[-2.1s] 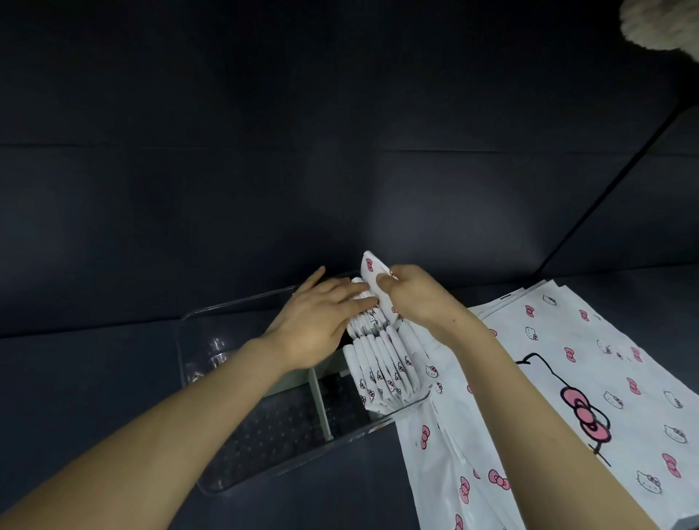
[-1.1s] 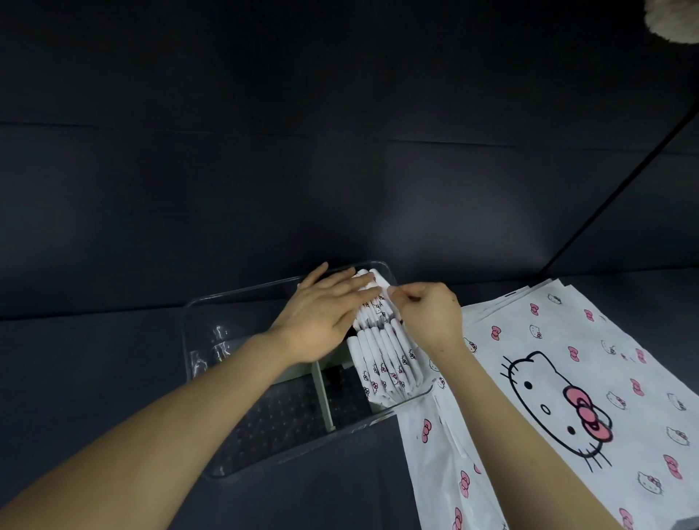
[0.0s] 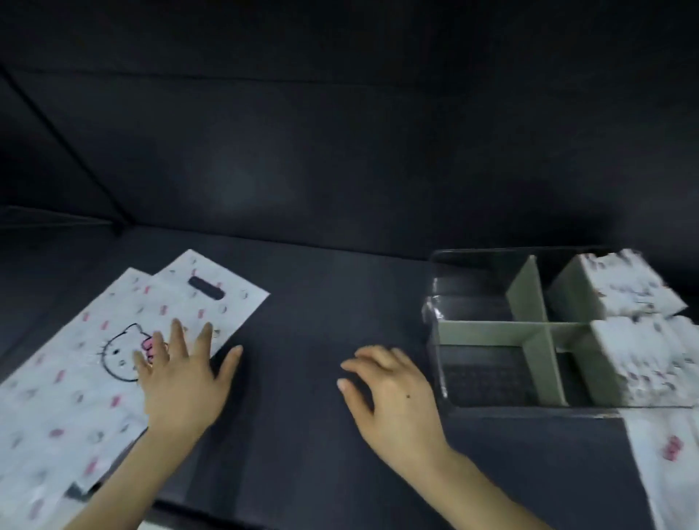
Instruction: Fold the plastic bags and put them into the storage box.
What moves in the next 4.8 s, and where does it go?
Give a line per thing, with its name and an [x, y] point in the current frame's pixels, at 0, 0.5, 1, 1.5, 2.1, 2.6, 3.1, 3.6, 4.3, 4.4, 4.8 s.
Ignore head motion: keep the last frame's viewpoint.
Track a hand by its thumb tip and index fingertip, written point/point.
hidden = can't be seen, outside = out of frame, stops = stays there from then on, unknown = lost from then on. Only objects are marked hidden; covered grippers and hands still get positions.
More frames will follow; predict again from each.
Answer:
small white Hello Kitty bag: [153, 344] [226, 351] [278, 370] [284, 368] [302, 376] [296, 374] [293, 375] [296, 376] [304, 417] [306, 416] [310, 398]
left hand: [237, 347]/[211, 340] [224, 397]/[242, 372] [289, 456]/[300, 406] [234, 374]/[262, 388] [251, 374]/[235, 344] [276, 399]/[280, 370] [288, 411]/[282, 367] [289, 414]/[283, 366] [247, 458]/[269, 430] [246, 422]/[262, 418] [244, 383]/[242, 396]
right hand: [344, 376]/[342, 372] [293, 352]/[313, 312] [314, 429]/[316, 442] [328, 378]/[360, 328] [355, 376]/[356, 342] [356, 361]/[359, 346] [339, 364]/[347, 344] [387, 417]/[376, 365] [365, 441]/[371, 452] [356, 434]/[361, 441] [366, 376]/[373, 396]

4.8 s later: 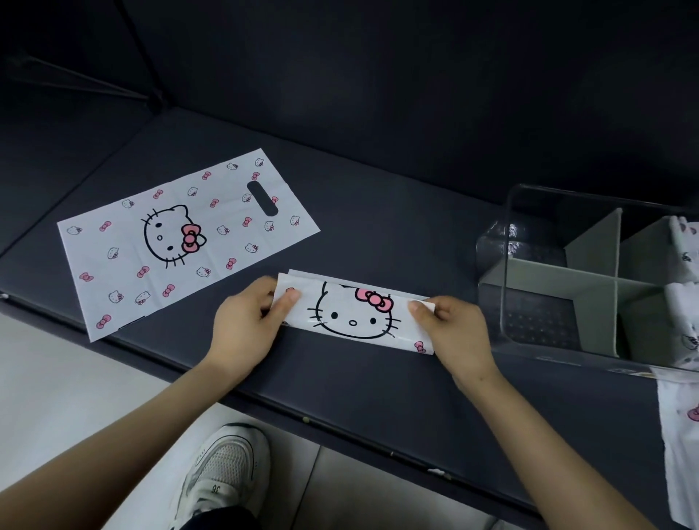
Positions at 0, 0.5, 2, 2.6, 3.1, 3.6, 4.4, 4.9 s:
small white Hello Kitty bag: [355, 313] [348, 309] [362, 313] [361, 327] [362, 306] [354, 313] [345, 322] [344, 321]
left hand: [292, 287]/[286, 300] [287, 282]/[269, 289] [353, 324]/[350, 265] [374, 380]/[379, 327] [358, 315]/[363, 345] [344, 321]/[347, 304] [339, 330]/[336, 300] [341, 330]/[332, 302]
right hand: [412, 302]/[416, 322] [410, 290]/[413, 308] [416, 320]/[427, 299] [413, 355]/[412, 341] [383, 339]/[383, 307] [371, 320]/[376, 333] [371, 330]/[391, 310] [372, 322]/[377, 316]

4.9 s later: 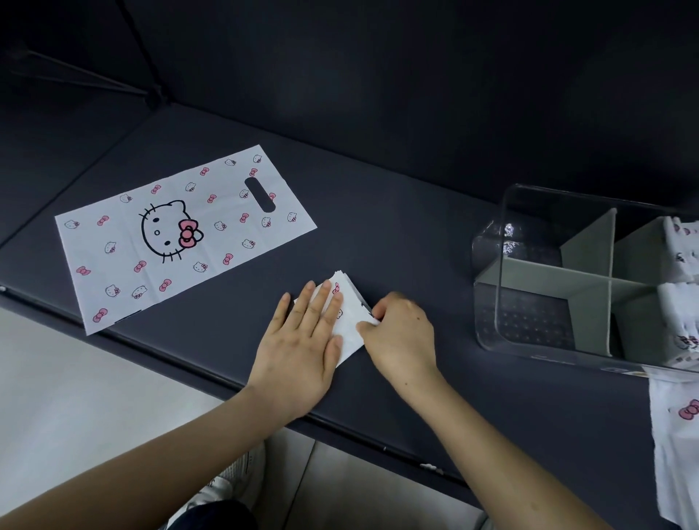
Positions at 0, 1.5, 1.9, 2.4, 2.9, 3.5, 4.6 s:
small white Hello Kitty bag: [340, 317] outside outside outside outside hidden hidden
small white Hello Kitty bag: [173, 231] hidden hidden hidden hidden [186, 227] [321, 298]
left hand: [336, 326]/[328, 299] outside outside outside outside [272, 245]/[254, 238] [294, 381]/[313, 319]
right hand: [367, 319]/[373, 313] outside outside outside outside [388, 309]/[383, 297] [385, 327]/[396, 346]

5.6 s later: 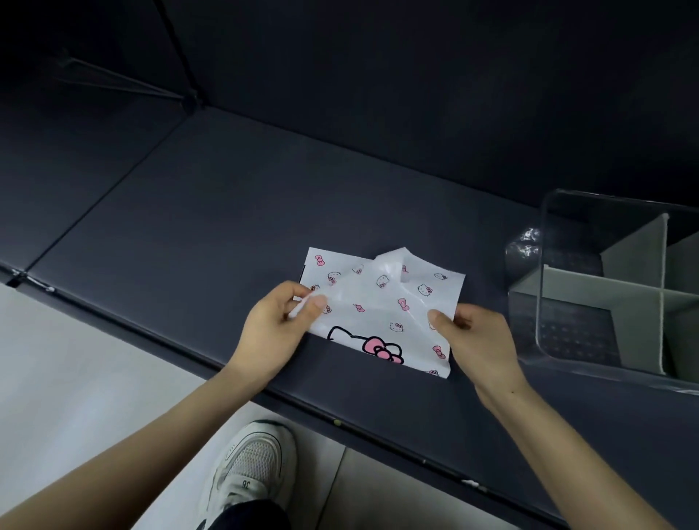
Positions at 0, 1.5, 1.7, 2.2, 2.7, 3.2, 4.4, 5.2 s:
small white Hello Kitty bag: [377, 314] [370, 320] [367, 326] [371, 327] [367, 329] [370, 328] [382, 312] [381, 316]
left hand: [324, 296]/[315, 309] [331, 353]/[331, 318] [324, 376]/[338, 346] [343, 344]/[344, 324] [364, 376]/[353, 315] [367, 373]/[357, 315] [358, 299]/[357, 278] [378, 325]/[361, 280]
right hand: [431, 315]/[433, 329] [418, 327]/[438, 342] [418, 323]/[440, 341] [426, 330]/[442, 346] [389, 377]/[402, 326] [427, 385]/[424, 376] [428, 286]/[439, 305] [441, 339]/[441, 312]

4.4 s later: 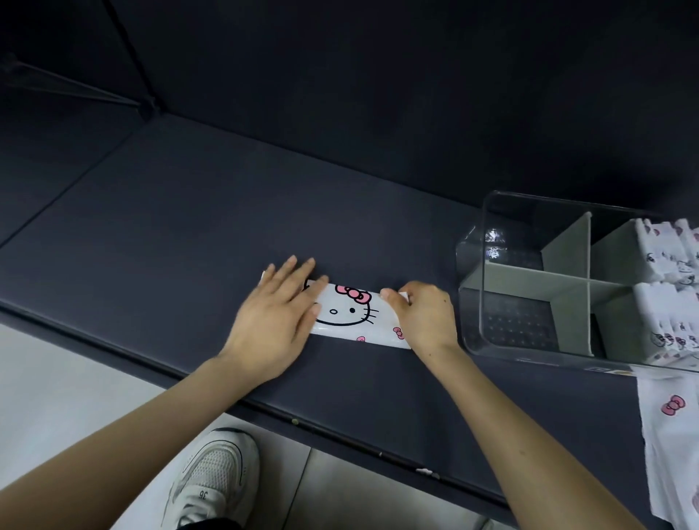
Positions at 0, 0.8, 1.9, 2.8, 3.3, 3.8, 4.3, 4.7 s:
small white Hello Kitty bag: [341, 311] [339, 316] [336, 302] [343, 312] [341, 315] [341, 311] [356, 321] [566, 291]
left hand: [315, 299]/[316, 279] [335, 324]/[320, 282] [344, 330]/[336, 353] [324, 321]/[320, 297] [325, 325]/[345, 290] [336, 328]/[329, 293] [363, 287]/[350, 265] [560, 245]/[547, 258]
right hand: [384, 285]/[396, 303] [397, 335]/[399, 310] [389, 302]/[378, 319] [368, 321]/[374, 345] [366, 317]/[371, 338] [373, 331]/[386, 337] [383, 328]/[388, 303] [583, 300]/[561, 284]

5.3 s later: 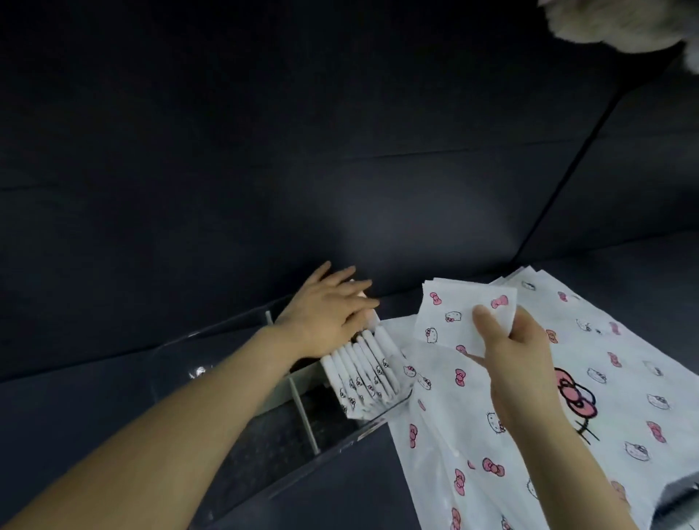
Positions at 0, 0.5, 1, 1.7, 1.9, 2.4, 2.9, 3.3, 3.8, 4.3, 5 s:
small white Hello Kitty bag: [465, 317] [367, 292] [354, 297] hidden hidden hidden hidden hidden hidden hidden hidden
large white Hello Kitty bag: [546, 388] [546, 388] [546, 388] [546, 388] [546, 388] [545, 390] [481, 420] [393, 495] [363, 477] [357, 475] [310, 514]
clear storage box with green dividers: [282, 399] [282, 399] [282, 399] [273, 391] [260, 395] [214, 397] [92, 405] [92, 405] [92, 405] [92, 405] [67, 440]
left hand: [376, 308]/[383, 291] [343, 326]/[352, 316] [339, 327]/[351, 314] [286, 386]/[281, 354] [283, 415]/[279, 369] [350, 411]/[345, 376] [306, 420]/[288, 377] outside [242, 496]/outside [6, 461]/outside outside
right hand: [478, 305]/[469, 307] [375, 283]/[385, 301] [343, 283]/[358, 294] [384, 338]/[377, 333] [375, 343]/[369, 335] [435, 439]/[455, 395] [413, 490]/[397, 474] outside [441, 419]/[455, 432] [400, 411]/[401, 410] [321, 434]/[338, 430]

